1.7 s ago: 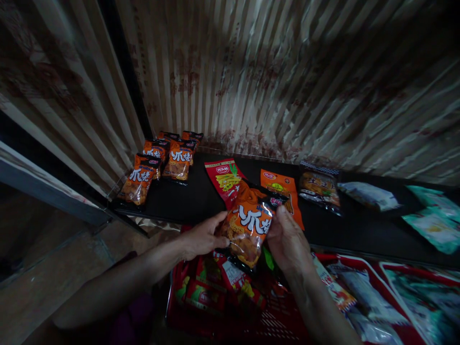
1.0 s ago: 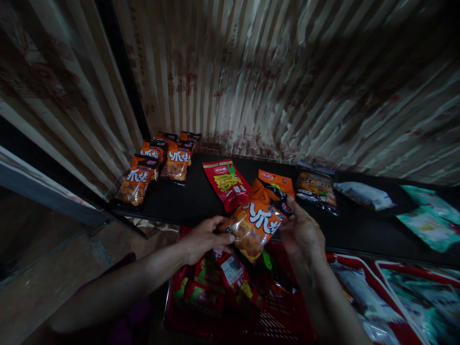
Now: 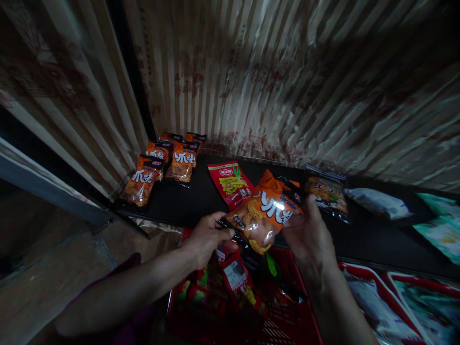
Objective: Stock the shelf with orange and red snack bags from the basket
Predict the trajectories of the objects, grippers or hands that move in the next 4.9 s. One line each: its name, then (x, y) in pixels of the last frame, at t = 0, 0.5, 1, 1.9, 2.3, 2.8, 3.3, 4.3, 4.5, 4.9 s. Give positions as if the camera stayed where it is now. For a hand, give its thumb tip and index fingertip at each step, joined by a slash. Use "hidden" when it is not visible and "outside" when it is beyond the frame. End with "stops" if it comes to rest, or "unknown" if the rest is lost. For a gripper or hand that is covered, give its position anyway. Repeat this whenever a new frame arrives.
orange snack bag with black ends: (263, 215) (231, 182) (232, 184) (236, 183) (240, 180) (239, 181) (239, 182) (243, 183) (241, 181) (222, 193)
left hand: (237, 233)/(236, 223) (224, 209)/(219, 202) (229, 217)/(224, 207) (220, 209)/(221, 202) (223, 209)/(223, 203) (222, 210)/(223, 202) (220, 213)/(222, 202) (221, 208)/(222, 196) (226, 207)/(225, 194) (228, 199)/(225, 185)
right hand: (308, 194)/(295, 196) (248, 210)/(248, 204) (246, 211)/(253, 200) (247, 213)/(255, 204) (251, 213)/(259, 203) (249, 214)/(259, 203) (249, 215)/(259, 204) (255, 213)/(261, 203) (254, 215)/(260, 200) (244, 234)/(237, 215)

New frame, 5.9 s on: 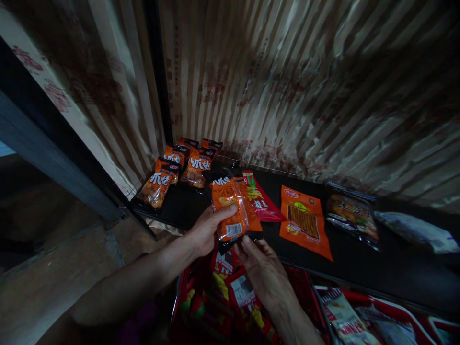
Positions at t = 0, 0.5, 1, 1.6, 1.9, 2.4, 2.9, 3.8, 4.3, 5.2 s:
orange snack bag with black ends: (233, 208) (233, 209) (229, 213) (230, 214) (231, 214) (244, 213) (246, 212) (247, 211) (244, 209) hidden
left hand: (239, 207)/(239, 205) (223, 187)/(221, 185) (216, 182)/(217, 182) (222, 180)/(218, 180) (220, 182)/(214, 182) (221, 184)/(225, 187) (247, 209)/(237, 188) (243, 207)/(234, 185) (242, 207)/(233, 185) (248, 216)/(244, 202)
right hand: (245, 237)/(251, 237) (242, 239)/(248, 235) (239, 241)/(244, 240) (238, 241)/(242, 236) (241, 241)/(245, 238) (254, 239)/(257, 238) (255, 238)/(259, 237) (257, 237)/(261, 236) (259, 237)/(275, 218) unknown

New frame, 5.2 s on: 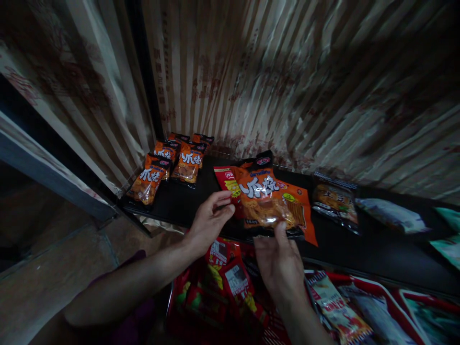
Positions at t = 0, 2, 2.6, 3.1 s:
orange snack bag with black ends: hidden (199, 175) (188, 164) (186, 170)
left hand: (236, 207)/(233, 194) (194, 190)/(194, 177) (181, 182)/(176, 169) (178, 190)/(173, 172)

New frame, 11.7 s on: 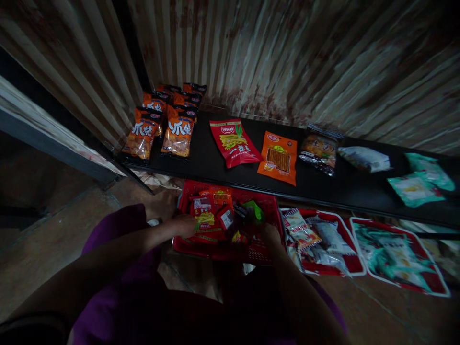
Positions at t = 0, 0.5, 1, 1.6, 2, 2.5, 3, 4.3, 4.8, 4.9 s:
orange snack bag with black ends: (249, 220) (232, 231) (219, 170) (212, 167) (203, 166) (207, 163) (215, 164) (272, 157) (276, 151) (265, 151)
left hand: (198, 235)/(196, 232) (216, 203)/(221, 216) (207, 170)/(211, 165) (205, 150)/(207, 149) (196, 141)/(197, 140) (201, 138)/(202, 138) (205, 136)/(205, 137) (212, 195)/(210, 199) unknown
right hand: (254, 229)/(256, 228) (264, 218)/(260, 222) (249, 170)/(246, 156) (221, 182)/(225, 170) (214, 183)/(219, 172) (217, 183)/(220, 175) (225, 183)/(230, 182) (287, 180)/(291, 183) (294, 174)/(296, 176) (287, 173)/(289, 174)

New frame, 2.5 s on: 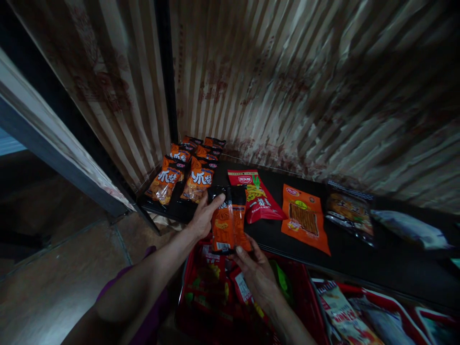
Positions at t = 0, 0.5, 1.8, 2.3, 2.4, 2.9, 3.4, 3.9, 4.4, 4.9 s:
orange snack bag with black ends: (228, 220) (236, 222) (301, 225) (303, 218) (291, 217) (266, 208) (256, 208) (262, 207) (259, 218) (248, 242)
red plastic basket of snacks: (248, 297) (248, 297) (248, 297) (246, 300) (246, 300) (242, 305) stops
left hand: (224, 196)/(223, 192) (228, 194)/(226, 192) (229, 254)/(225, 258) unknown
right hand: (238, 245)/(240, 233) (247, 246)/(251, 243) (325, 260)/(329, 261) (331, 252)/(332, 253) (323, 249)/(325, 249) (284, 236)/(287, 236) (268, 238)/(272, 237) (276, 240)/(277, 239) (285, 242)/(283, 236) (288, 263)/(283, 255)

